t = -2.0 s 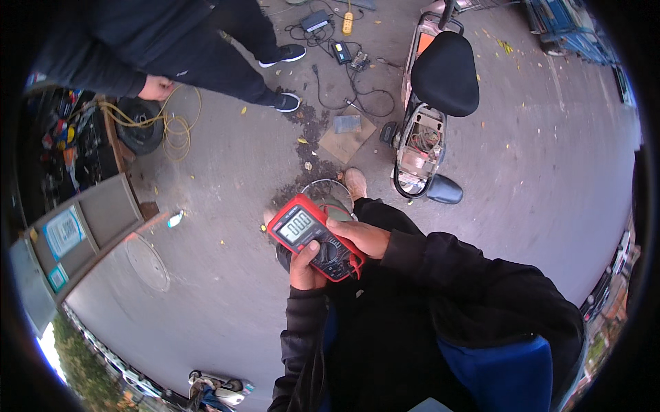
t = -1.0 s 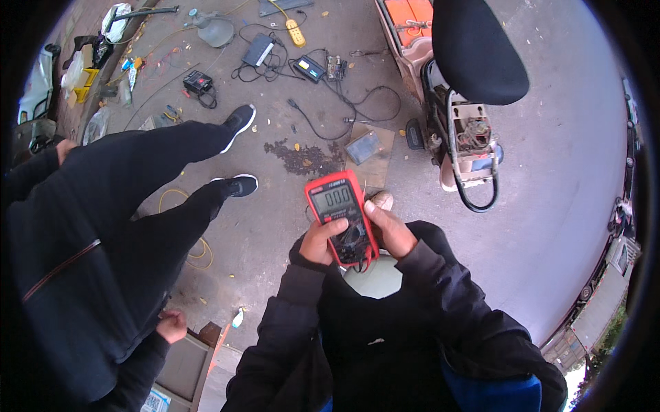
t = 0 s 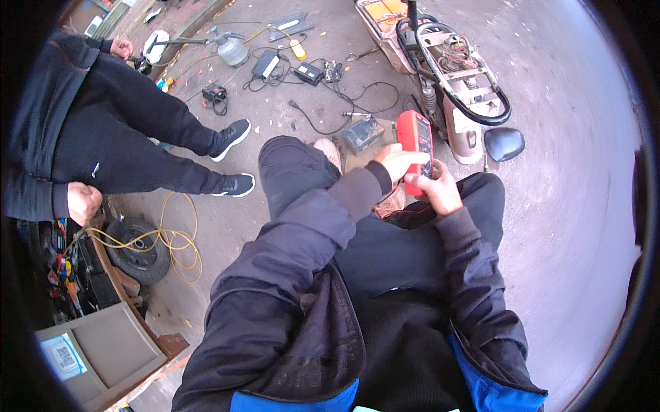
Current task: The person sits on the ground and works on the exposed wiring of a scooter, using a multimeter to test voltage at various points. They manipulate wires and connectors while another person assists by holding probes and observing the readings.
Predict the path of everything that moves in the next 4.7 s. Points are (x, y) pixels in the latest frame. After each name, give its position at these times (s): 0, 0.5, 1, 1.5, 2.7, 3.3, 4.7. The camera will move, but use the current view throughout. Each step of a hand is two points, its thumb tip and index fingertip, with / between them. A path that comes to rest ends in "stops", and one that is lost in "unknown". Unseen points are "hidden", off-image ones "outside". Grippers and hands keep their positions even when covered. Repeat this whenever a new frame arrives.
red digital multimeter: (416, 151) (406, 173) (392, 186) (388, 172) stops
black charger cable with plug: (366, 103) (366, 103) (366, 103) (366, 103) (333, 92) (385, 106) (402, 84)
red and black test leads: (390, 204) (379, 198) (363, 205) stops
left hand: (421, 156)/(417, 153) (378, 166)/(372, 165) (342, 105)/(340, 104) (335, 114)/(329, 115) (323, 75)/(325, 69) (363, 111)/(375, 101) (407, 83)/(408, 77)
right hand: (408, 176)/(422, 161) (395, 173)/(409, 181) (380, 196)/(395, 186) (377, 181)/(390, 175) (373, 172)/(378, 163) (393, 94)/(385, 96) (487, 103)/(489, 104)

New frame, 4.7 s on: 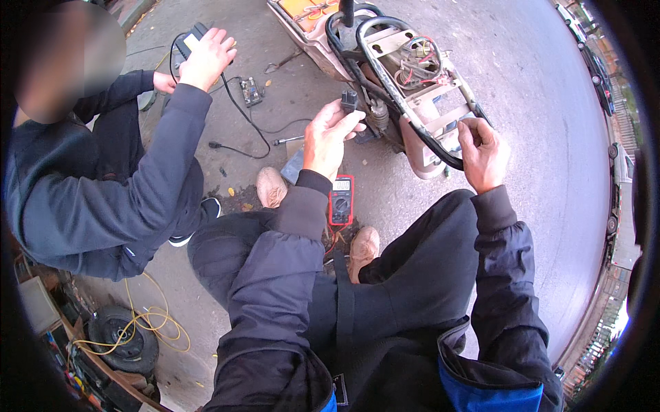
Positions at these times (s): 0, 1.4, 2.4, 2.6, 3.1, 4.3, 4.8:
black charger cable with plug: (345, 111) (313, 108) (262, 144) (268, 138) (260, 132) (298, 138) (298, 138)
left hand: (354, 116)/(353, 103) (314, 111)/(327, 107) (254, 151)/(252, 150) (263, 146)/(259, 145) (254, 132)/(251, 133) (320, 151)/(307, 133) (378, 225)/(378, 202)
right hand: (462, 128)/(463, 128) (464, 130)/(466, 130) (473, 139)/(472, 140) (476, 145)/(476, 147) (474, 145)/(473, 145) (455, 135)/(458, 137) (456, 138)/(458, 139)

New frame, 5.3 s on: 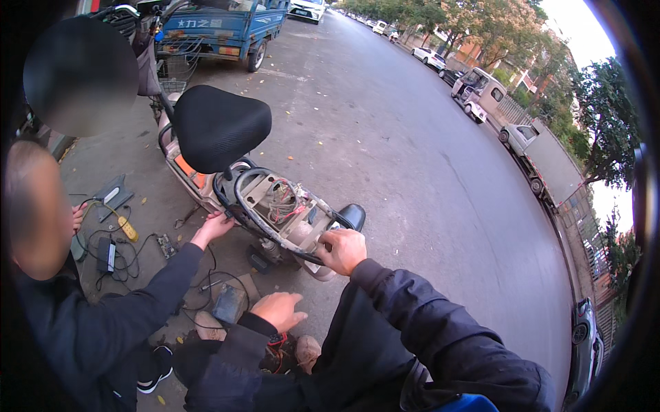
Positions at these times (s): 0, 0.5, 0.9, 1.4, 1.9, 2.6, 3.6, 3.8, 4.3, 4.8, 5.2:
left hand: (305, 316)/(298, 298) (285, 321)/(279, 311) (277, 322)/(272, 310) (279, 322)/(274, 311) (282, 322)/(274, 307) (311, 320)/(305, 310) (307, 320)/(301, 308) (307, 321)/(302, 308) (308, 324)/(302, 313) stops
right hand: (322, 246)/(325, 244) (424, 372)/(403, 365) (451, 306)/(436, 289) (460, 296)/(447, 273) (401, 274)/(383, 241) (333, 207)/(339, 207) (337, 208)/(343, 208) stops

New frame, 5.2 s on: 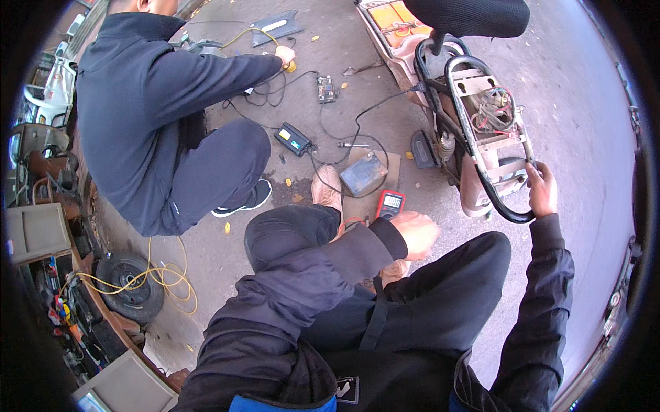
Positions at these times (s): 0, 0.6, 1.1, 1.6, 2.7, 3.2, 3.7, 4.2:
left hand: (424, 253)/(426, 238) (426, 248)/(425, 238) (423, 250)/(426, 241) (425, 250)/(426, 241) (411, 252)/(414, 238) (419, 257)/(419, 247) stops

